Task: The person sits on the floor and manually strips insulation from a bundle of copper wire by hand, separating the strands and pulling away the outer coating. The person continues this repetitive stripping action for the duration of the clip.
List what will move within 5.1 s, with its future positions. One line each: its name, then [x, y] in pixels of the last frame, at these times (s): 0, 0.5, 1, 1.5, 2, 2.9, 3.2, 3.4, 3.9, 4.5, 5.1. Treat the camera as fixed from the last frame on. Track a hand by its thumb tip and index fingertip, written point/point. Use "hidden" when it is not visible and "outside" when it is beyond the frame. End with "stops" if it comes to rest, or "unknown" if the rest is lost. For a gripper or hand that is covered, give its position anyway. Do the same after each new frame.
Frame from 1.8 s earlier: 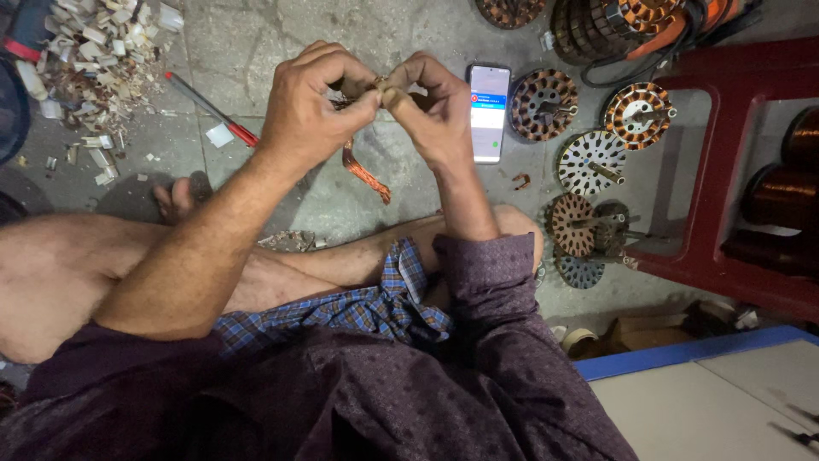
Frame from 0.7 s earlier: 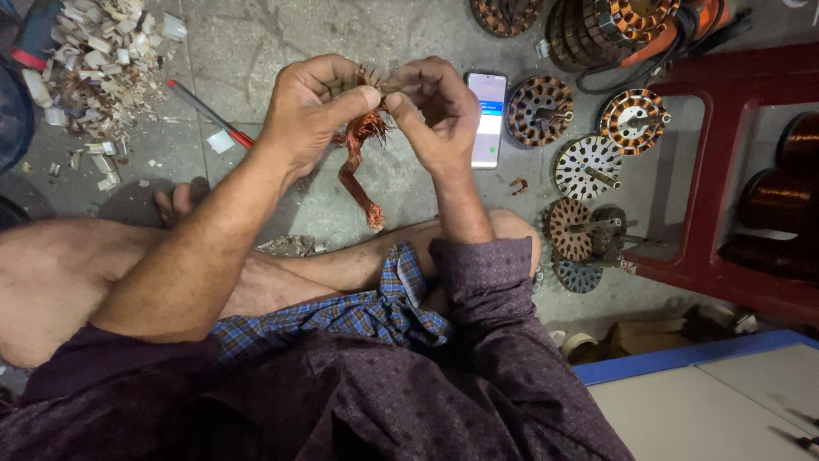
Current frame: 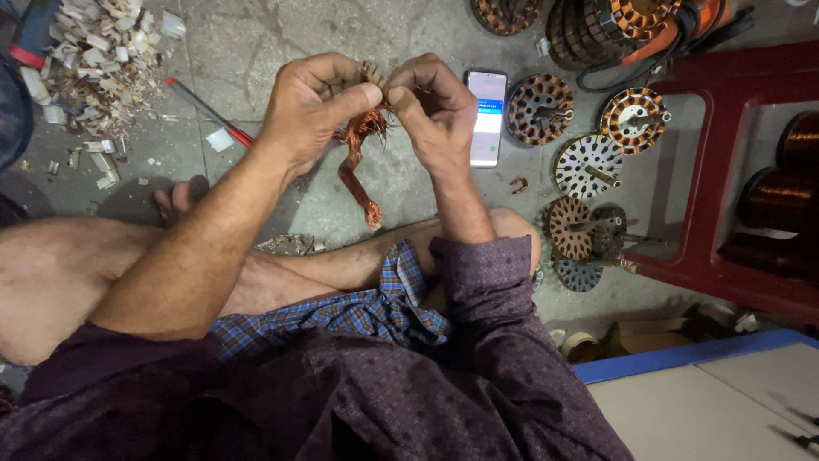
copper wire bundle: [360, 134] [356, 134] [356, 133] [354, 132] [354, 132] [356, 128] [350, 127] [351, 135] [340, 147] [357, 133] [340, 155]
left hand: [373, 93]/[373, 87] [370, 93]/[367, 88] [370, 93]/[367, 87] [372, 94]/[367, 88] [372, 94]/[370, 88] [368, 87]/[371, 82] [371, 88]/[368, 82] [380, 96]/[369, 95] [367, 85]/[357, 83] [375, 95]/[376, 93] [366, 126]/[362, 111]
right hand: [395, 91]/[398, 88] [401, 102]/[405, 87] [397, 101]/[392, 73] [389, 103]/[395, 87] [387, 104]/[387, 69] [397, 97]/[398, 95] [398, 103]/[398, 77] [386, 91]/[392, 85] [411, 83]/[412, 91] [405, 82]/[402, 66] [388, 99]/[386, 103]

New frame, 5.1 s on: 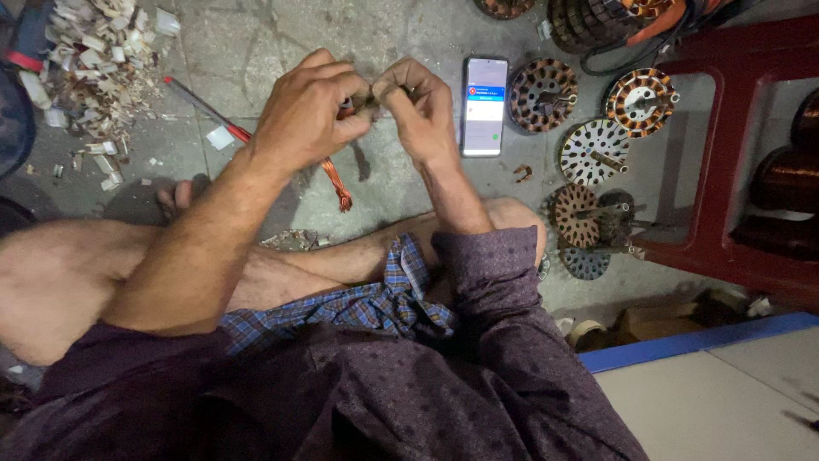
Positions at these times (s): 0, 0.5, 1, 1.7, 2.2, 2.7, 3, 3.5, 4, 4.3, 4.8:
copper wire bundle: [335, 147] [331, 143] [326, 151] [334, 147] [339, 142] [344, 116] stops
left hand: [361, 117]/[357, 102] [360, 100]/[352, 102] [364, 113]/[353, 106] [365, 89]/[355, 93] [373, 92]/[366, 92] [361, 73]/[360, 75] [367, 80]/[362, 86] [367, 80]/[364, 89] [367, 82]/[361, 90] [364, 73]/[363, 84] [362, 75]/[359, 85]
right hand: [383, 88]/[380, 93] [368, 84]/[365, 83] [371, 82]/[364, 90] [372, 81]/[376, 79] [380, 78]/[381, 78] [388, 74]/[386, 67] [384, 76]/[385, 77] [386, 72]/[386, 76] [384, 79]/[384, 71] [389, 83]/[383, 81] [388, 74]/[383, 70]

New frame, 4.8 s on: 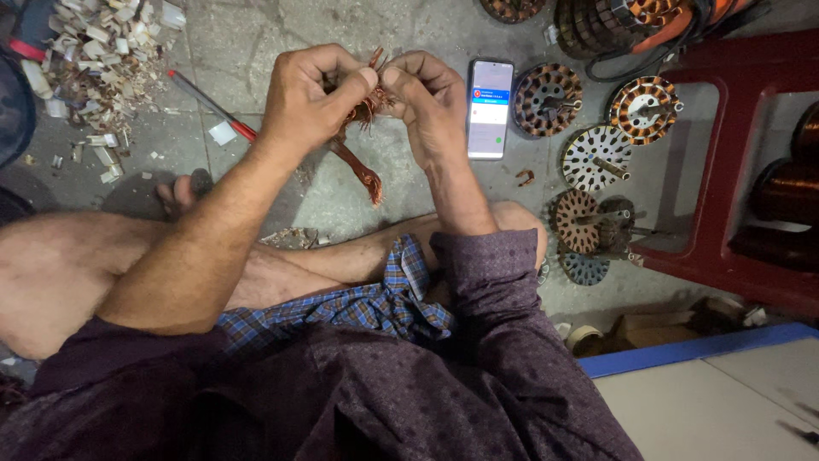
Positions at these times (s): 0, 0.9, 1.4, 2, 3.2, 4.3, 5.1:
copper wire bundle: [352, 120] [344, 139] [354, 120] [347, 145] [351, 132] [355, 127] [377, 142]
left hand: [369, 74]/[365, 83] [378, 82]/[370, 76] [372, 75]/[364, 77] [379, 82]/[360, 81] [370, 67]/[364, 70] [382, 87]/[375, 86] [380, 127]/[382, 122]
right hand: [395, 73]/[390, 69] [393, 85]/[393, 84] [400, 78]/[403, 58] [386, 86]/[419, 14] [385, 83]/[386, 74] [390, 75]/[392, 73] [403, 99]/[396, 107]

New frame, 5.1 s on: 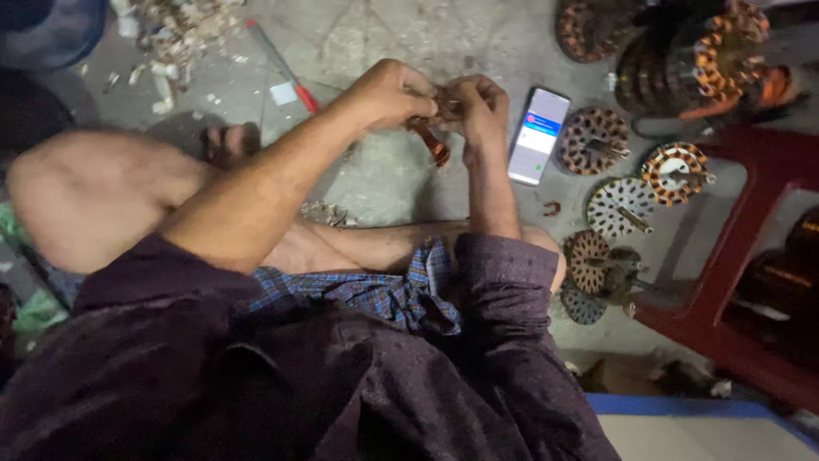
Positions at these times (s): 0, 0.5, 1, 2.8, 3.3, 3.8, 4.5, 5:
copper wire bundle: [425, 125] [302, 67] [73, 65] [392, 244] [384, 182] [379, 154] [370, 106] [369, 110]
small metal cutter: hidden hidden hidden hidden [443, 60] [366, 73] stops
left hand: [433, 111]/[434, 106] [318, 64]/[322, 68] [283, 79]/[285, 80] [384, 231]/[377, 222] [374, 168]/[364, 157] unknown

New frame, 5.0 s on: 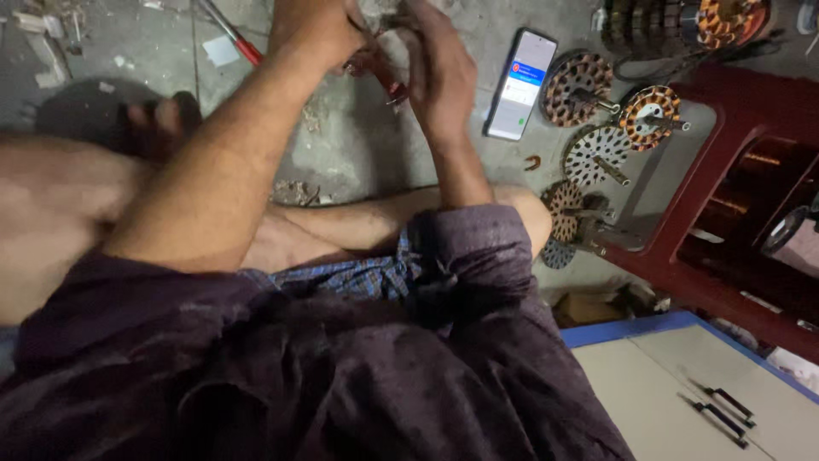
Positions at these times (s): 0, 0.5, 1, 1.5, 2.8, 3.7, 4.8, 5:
copper wire bundle: [374, 61] [376, 44] [376, 43] [400, 48] [456, 76] [456, 68] stops
small metal cutter: [388, 23] [394, 4] [392, 1] hidden hidden hidden hidden hidden
left hand: [367, 33]/[358, 32] [376, 48]/[358, 39] [369, 25]/[358, 14] [410, 32]/[412, 19] [500, 33]/[497, 31] [498, 23]/[497, 20] [491, 23]/[489, 21] [489, 22]/[488, 20]
right hand: [413, 28]/[418, 6] [432, 21]/outside [422, 13]/outside outside [524, 37]/[526, 33] [519, 40]/[536, 11] [503, 41]/outside [501, 39]/[518, 22]

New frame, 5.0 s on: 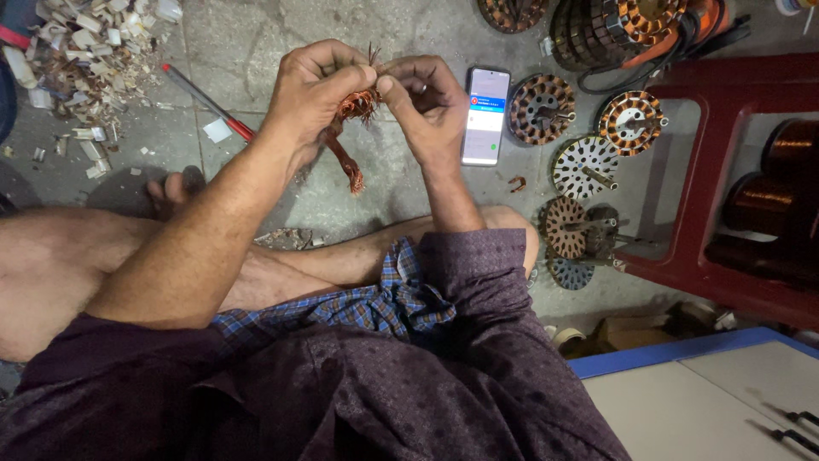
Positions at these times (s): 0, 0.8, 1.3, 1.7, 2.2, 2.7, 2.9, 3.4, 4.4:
copper wire bundle: [351, 110] [350, 113] [354, 119] [354, 119] [354, 119] [354, 120] [355, 118] [358, 87] [344, 208]
left hand: [369, 73]/[369, 72] [370, 74]/[367, 71] [376, 82]/[373, 80] [379, 84]/[375, 83] [380, 84]/[376, 84] [380, 86]/[376, 84] [379, 82]/[377, 82] [351, 44]/[357, 57] [314, 213]/[340, 197]
right hand: [385, 83]/[396, 69] [383, 84]/[396, 60] [390, 76]/[391, 75] [392, 80]/[400, 57] [393, 81]/[400, 56] [394, 81]/[406, 64] [398, 81]/[407, 73] [344, 118]/[368, 36] [334, 233]/[358, 203]

